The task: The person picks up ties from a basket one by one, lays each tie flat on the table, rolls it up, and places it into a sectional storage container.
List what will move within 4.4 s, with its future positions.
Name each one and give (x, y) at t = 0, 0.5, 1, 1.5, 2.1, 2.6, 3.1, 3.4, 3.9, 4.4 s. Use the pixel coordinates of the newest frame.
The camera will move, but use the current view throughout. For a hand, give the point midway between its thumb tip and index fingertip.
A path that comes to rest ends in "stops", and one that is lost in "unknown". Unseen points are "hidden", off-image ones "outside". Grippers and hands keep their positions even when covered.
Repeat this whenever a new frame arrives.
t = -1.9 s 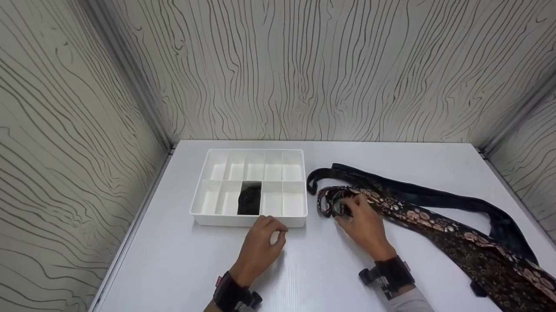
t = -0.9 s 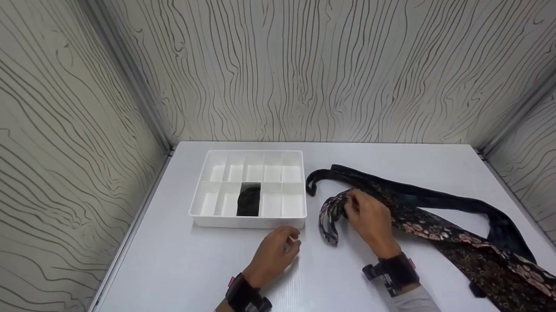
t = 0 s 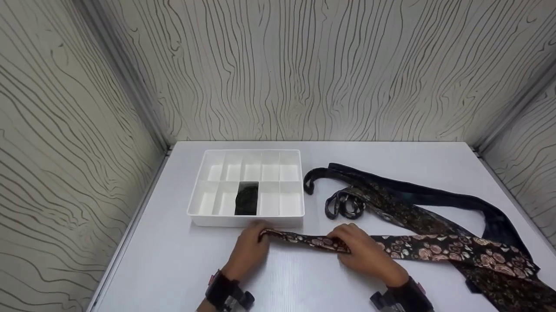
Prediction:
black tie with pink flowers: (395, 247) (348, 245) (325, 247) (321, 249) (321, 249) (322, 250) (326, 249) (327, 249) (358, 249) (340, 251)
left hand: (277, 239) (234, 238) (219, 236) (200, 234) (191, 236) (195, 239) (207, 237) (210, 239) (220, 238) (228, 239)
right hand: (341, 253) (391, 253) (410, 255) (426, 262) (422, 264) (417, 250) (379, 254) (353, 254) (309, 258) (272, 256)

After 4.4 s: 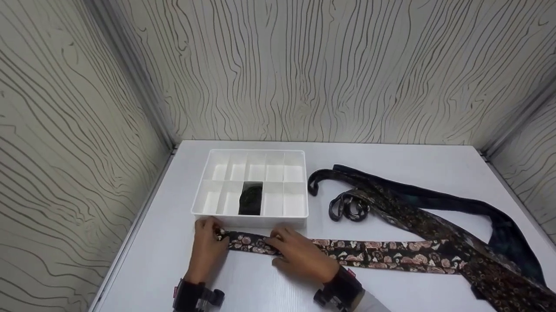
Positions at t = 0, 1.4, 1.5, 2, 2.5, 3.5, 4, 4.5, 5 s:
black tie with pink flowers: (343, 253) (349, 254) (349, 253) (349, 253) (352, 253) (356, 254) (359, 255) stops
left hand: (231, 239) (252, 242) (252, 244) (248, 253) (249, 249) (266, 254) (277, 257) (280, 257) (289, 262)
right hand: (275, 257) (269, 259) (268, 262) (261, 255) (262, 260) (271, 256) (276, 256) (283, 256) (288, 261)

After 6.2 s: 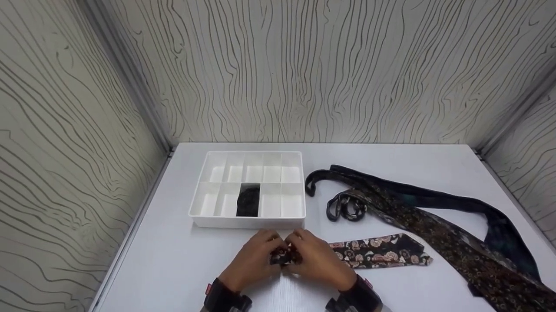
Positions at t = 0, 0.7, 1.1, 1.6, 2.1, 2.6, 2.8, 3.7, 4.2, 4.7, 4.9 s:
black tie with pink flowers: (354, 254) (350, 252) (349, 251) (345, 248) (295, 256) (295, 256) (296, 259) (300, 261) (303, 260) stops
left hand: (291, 265) (295, 267) (301, 265) (301, 266) (302, 265) (302, 267) (304, 267) stops
right hand: (293, 264) (296, 267) (300, 264) (300, 266) (302, 266) (302, 266) (304, 267) (313, 269) (309, 268) (315, 270) (324, 263)

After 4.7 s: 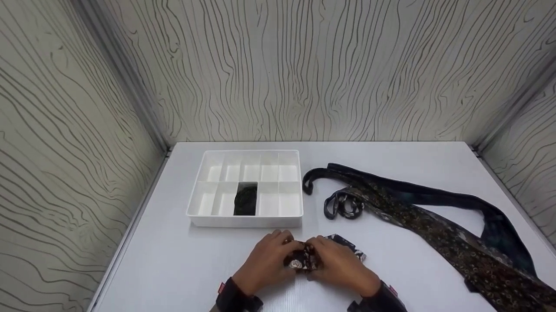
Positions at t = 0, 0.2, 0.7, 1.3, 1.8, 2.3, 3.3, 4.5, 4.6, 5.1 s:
black tie with pink flowers: (301, 259) (304, 258) (304, 257) (307, 260) (307, 260) (307, 258) (307, 257) (289, 228) (285, 220) (272, 190)
left hand: (306, 265) (306, 265) (310, 264) (315, 267) (313, 268) (314, 265) (313, 255) (299, 236) (293, 228) (281, 199)
right hand: (313, 268) (322, 261) (312, 264) (315, 267) (315, 267) (314, 265) (317, 261) (311, 232) (313, 223) (307, 209)

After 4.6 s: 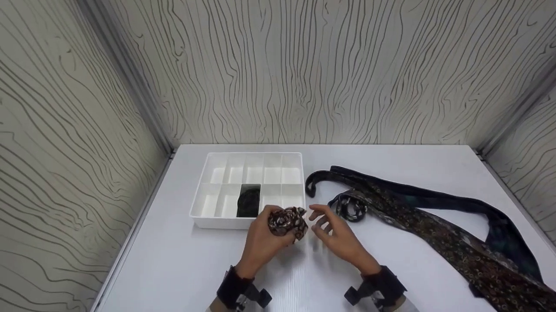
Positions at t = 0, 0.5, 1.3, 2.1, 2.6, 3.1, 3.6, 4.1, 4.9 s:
black tie with pink flowers: (288, 222) (275, 193) (271, 191) (273, 194) (273, 196) (272, 198) stops
brown tie with gray flowers: (393, 220) (393, 220) (393, 220) (393, 220) (393, 220) (393, 220) (384, 221) (352, 223) (346, 214)
left hand: (296, 230) (283, 201) (277, 200) (280, 204) (279, 203) (282, 208) (328, 233) (323, 226) (275, 200)
right hand: (315, 225) (310, 211) (309, 213) (310, 213) (309, 213) (335, 217) (331, 222) (364, 231) (412, 234)

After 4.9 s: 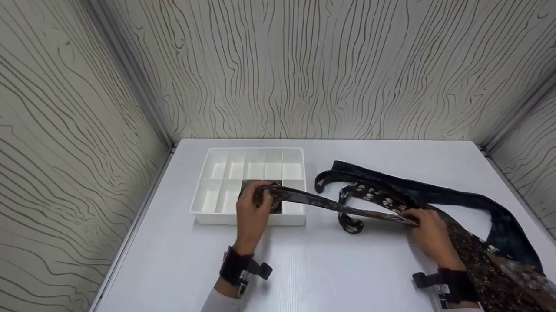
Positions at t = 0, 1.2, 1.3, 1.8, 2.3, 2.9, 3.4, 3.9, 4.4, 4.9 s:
brown tie with gray flowers: (347, 210) (334, 219) (334, 217) (328, 248) (332, 256) (336, 256) (340, 256) (345, 256) (337, 256) (370, 257)
left hand: (277, 196) (202, 197) (197, 198) (188, 213) (199, 238) (211, 244) (217, 242) (235, 244) (243, 247) (251, 248)
right hand: (414, 230) (431, 234) (434, 230) (427, 265) (438, 268) (396, 263) (395, 266) (383, 265) (348, 266) (321, 272)

